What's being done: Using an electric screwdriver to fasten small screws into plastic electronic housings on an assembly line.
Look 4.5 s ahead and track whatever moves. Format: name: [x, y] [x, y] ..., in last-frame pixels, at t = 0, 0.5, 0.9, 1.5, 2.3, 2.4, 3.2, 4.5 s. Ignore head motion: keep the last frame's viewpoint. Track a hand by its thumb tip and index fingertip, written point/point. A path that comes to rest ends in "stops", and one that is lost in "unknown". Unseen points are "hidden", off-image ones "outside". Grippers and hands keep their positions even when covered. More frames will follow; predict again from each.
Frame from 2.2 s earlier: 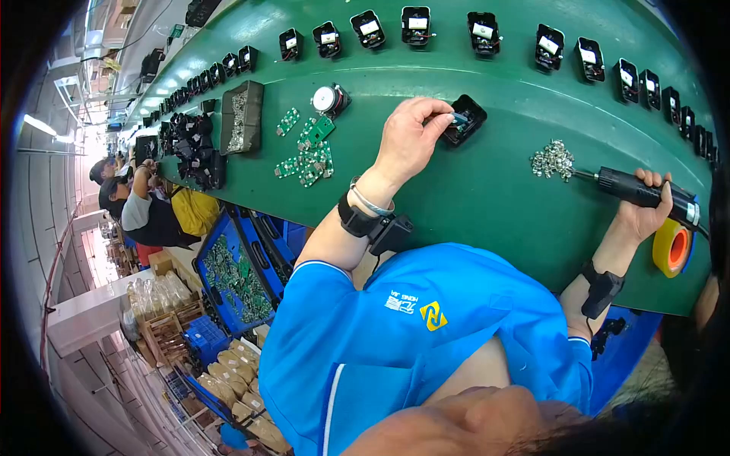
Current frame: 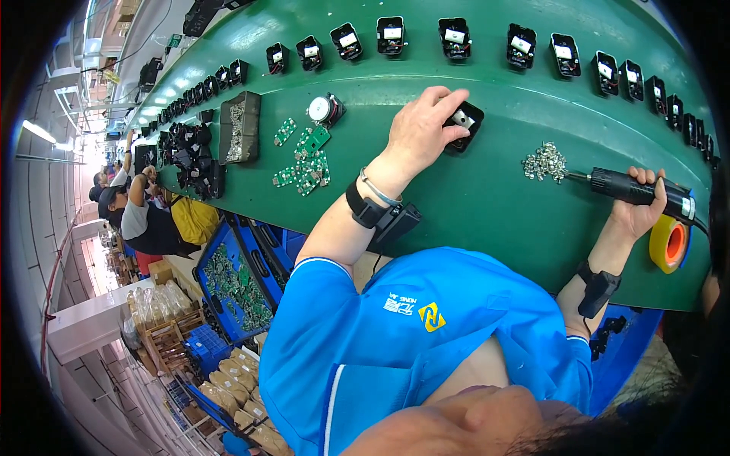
black electric screwdriver: hidden [639, 193] [640, 193] [650, 206] [667, 221] [666, 220] [661, 231] [607, 186]
black plastic housing with metal bracket: [463, 125] [465, 122] [464, 120] [464, 120] [464, 120] [464, 120] [464, 120] [493, 159]
small silver screw: hidden hidden hidden hidden [571, 165] [571, 165] [563, 169] [491, 148]
left hand: [463, 128]/[460, 94] [468, 126]/[464, 96] [553, 176]/[562, 157] [563, 175]/[562, 170] [568, 150]/[574, 162] [567, 149]/[574, 161] [557, 166]/[559, 158] [490, 191]/[501, 123]

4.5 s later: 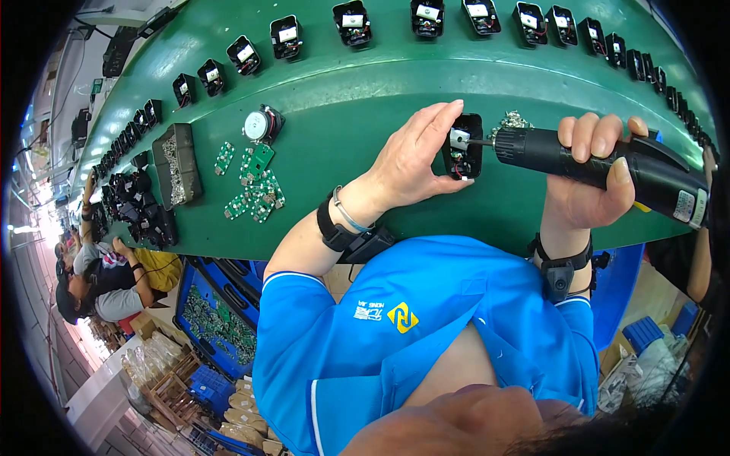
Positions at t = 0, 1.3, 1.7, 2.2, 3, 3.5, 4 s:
black electric screwdriver: [599, 165] [618, 183] [633, 194] [642, 207] [647, 192] [646, 168] [645, 171]
black plastic housing with metal bracket: [463, 146] [437, 123] [370, 15] [362, 16] stops
left hand: [460, 176]/[464, 104] [444, 154]/[441, 85] [380, 39]/outside [410, 71]/[402, 30] [488, 132]/[488, 125] [515, 143]/[516, 130] [515, 144]/[518, 130]
right hand: [625, 180]/[635, 119] [641, 201]/[664, 147] [656, 209]/[668, 173] [663, 215]/[676, 182] [668, 202]/[677, 168] [674, 189]/[684, 142] [668, 190]/[682, 144]

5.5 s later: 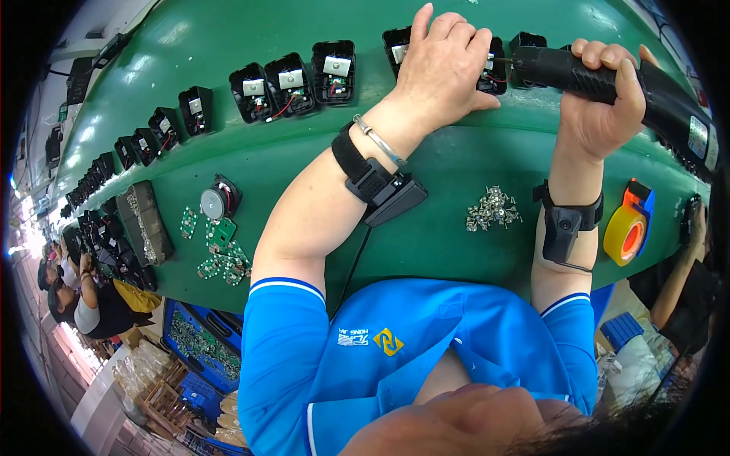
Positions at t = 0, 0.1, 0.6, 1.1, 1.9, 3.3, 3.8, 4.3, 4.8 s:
black electric screwdriver: [614, 88] [611, 87] [599, 79] [582, 75] [628, 182] [638, 191] [642, 145] [607, 86] [596, 80]
small silver screw: hidden hidden hidden hidden hidden [517, 142] [539, 89] [502, 55] [492, 55]
left hand: [495, 100]/[500, 39] [494, 100]/[498, 40] [485, 98]/[491, 39] [474, 92]/[476, 35] [477, 195]/[487, 186] [514, 132]/[515, 142] [496, 81]/[493, 39] [483, 86]/[487, 37] [476, 89]/[480, 40]
right hand: [626, 72]/[640, 51] [622, 70]/[636, 49] [608, 60]/[622, 38] [565, 54]/[590, 31] [640, 180]/[656, 151] [669, 219]/[684, 172] [670, 162]/[686, 134] [607, 68]/[623, 54] [587, 62]/[603, 45]

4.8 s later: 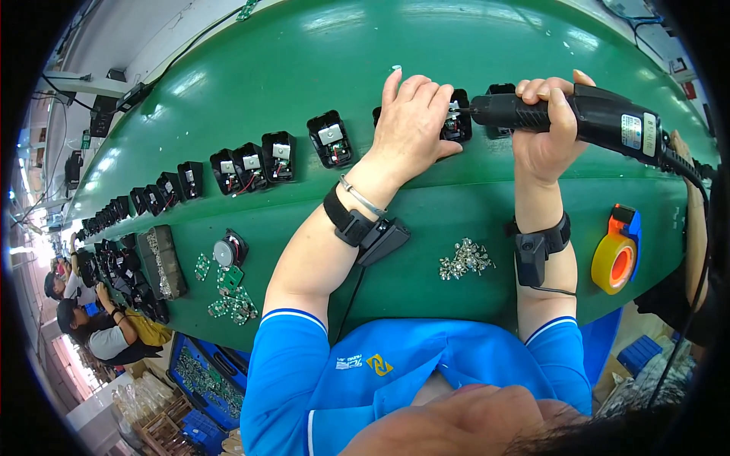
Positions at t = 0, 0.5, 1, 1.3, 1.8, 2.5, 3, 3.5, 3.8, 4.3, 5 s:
black electric screwdriver: [570, 114] [558, 116] [525, 115] [562, 115] [594, 185] [608, 198] [600, 197] [594, 192] [576, 135] [553, 122] [534, 123]
small silver screw: hidden hidden hidden hidden hidden [479, 173] [480, 174] [482, 179] [465, 122] hidden hidden
left hand: [455, 142]/[451, 91] [449, 143]/[447, 92] [439, 143]/[438, 96] [443, 140]/[446, 89] [455, 242]/[466, 234] [478, 180]/[480, 154] [476, 180]/[479, 147] [478, 189]/[484, 143] [459, 149]/[451, 97] unknown
right hand: [557, 95]/[574, 70] [544, 97]/[564, 72] [484, 103]/[508, 71] [546, 87]/[572, 56] [596, 174]/[611, 138] [644, 208]/[653, 167] [630, 206]/[642, 158] [622, 199]/[631, 152] [577, 120]/[592, 97] [545, 105]/[563, 83] [518, 106]/[537, 85]

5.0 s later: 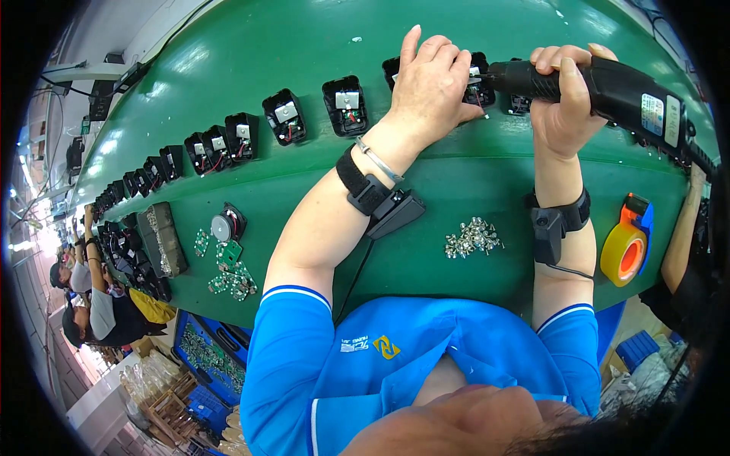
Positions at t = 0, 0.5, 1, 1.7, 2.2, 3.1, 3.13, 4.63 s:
black electric screwdriver: [586, 88] [569, 88] [637, 174] [648, 182] [647, 204] [647, 220] [647, 221] [607, 122]
left hand: [474, 108]/[470, 58] [468, 107]/[465, 60] [483, 181]/[495, 154] [502, 216]/[505, 207] [511, 168]/[515, 141] [513, 173]/[520, 134] [514, 174]/[522, 138] [493, 130]/[499, 84]
right hand: [568, 65]/[590, 44] [527, 67]/[557, 40] [653, 170]/[667, 131] [664, 182]/[675, 140] [685, 223]/[691, 174] [674, 247]/[690, 192] [672, 250]/[690, 195] [601, 103]/[623, 82]

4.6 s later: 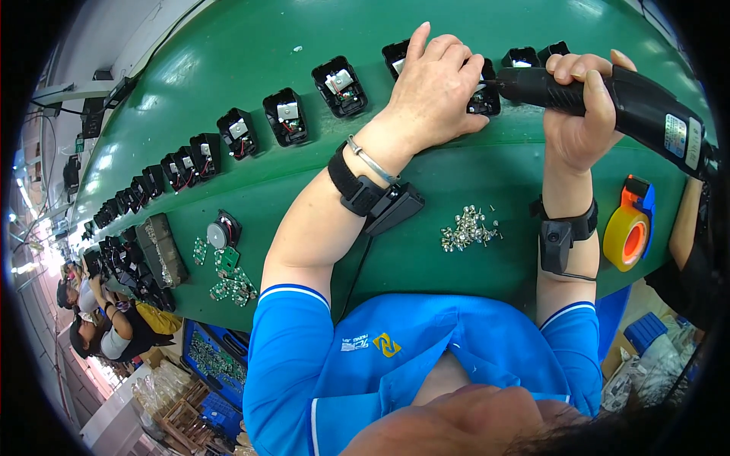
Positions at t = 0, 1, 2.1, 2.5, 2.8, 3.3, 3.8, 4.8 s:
black electric screwdriver: [599, 97] [653, 176] [656, 196] [656, 203] [658, 199] [643, 124] [626, 123] [605, 121]
small silver screw: hidden hidden [524, 152] [526, 156] [547, 153] [529, 88] [513, 95] hidden
left hand: [478, 113]/[480, 65] [508, 226]/[512, 212] [516, 140]/[521, 147] [524, 150]/[523, 156] [528, 147]/[521, 130] [510, 110]/[506, 57] [505, 130]/[510, 74] [491, 128]/[495, 77]
right hand: [591, 77]/[613, 53] [663, 166]/[679, 140] [697, 229]/[708, 178] [692, 241]/[709, 183] [689, 229]/[707, 180] [647, 111]/[660, 91] [629, 114]/[645, 86] [575, 101]/[604, 78]

